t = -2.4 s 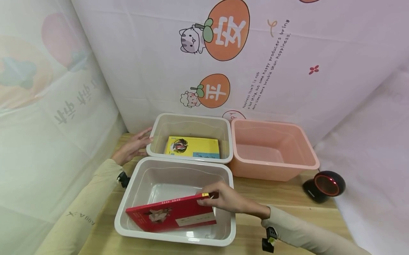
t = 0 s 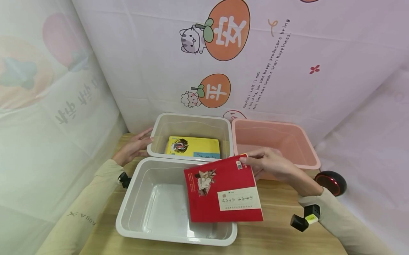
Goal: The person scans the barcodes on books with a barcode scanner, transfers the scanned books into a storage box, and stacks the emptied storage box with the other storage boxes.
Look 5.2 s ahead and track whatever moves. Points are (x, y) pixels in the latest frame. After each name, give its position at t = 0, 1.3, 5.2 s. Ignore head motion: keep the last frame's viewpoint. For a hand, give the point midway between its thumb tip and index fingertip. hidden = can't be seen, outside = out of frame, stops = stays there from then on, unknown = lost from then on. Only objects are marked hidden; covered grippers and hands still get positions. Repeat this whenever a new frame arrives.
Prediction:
red book: (222, 190) (289, 160) (332, 184)
right hand: (244, 162) (325, 135) (356, 155)

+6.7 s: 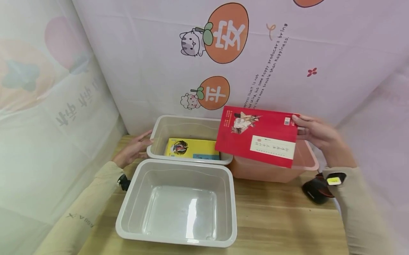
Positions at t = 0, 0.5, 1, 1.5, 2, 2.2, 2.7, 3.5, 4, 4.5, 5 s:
red book: (258, 136) (231, 132) (208, 137) (191, 144) stops
white plastic storage box: (178, 203) (178, 203) (178, 203) (178, 203) (178, 203) (178, 203) (178, 203) (178, 203) (178, 204) (178, 204) (183, 217)
right hand: (293, 119) (259, 117) (231, 119) (217, 123) (220, 128) (222, 132) (228, 144) (234, 174) (231, 175) (230, 182) (230, 186)

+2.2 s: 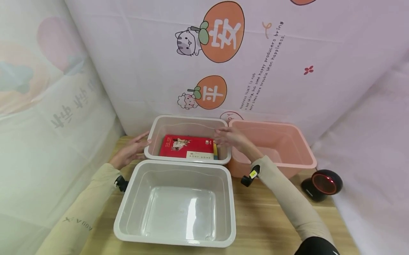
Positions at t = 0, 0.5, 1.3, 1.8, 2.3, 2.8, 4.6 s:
white plastic storage box: (176, 204) (176, 204) (176, 204) (177, 204) (177, 204) (181, 217) (246, 131)
right hand: (220, 131) (226, 143) (232, 173) (229, 175) (228, 181) (228, 185) (302, 119)

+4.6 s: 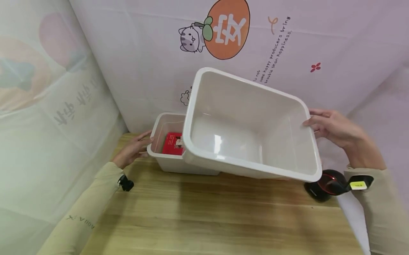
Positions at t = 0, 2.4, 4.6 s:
white plastic storage box: (249, 129) (282, 138) hidden
right hand: (307, 118) (321, 125) unknown

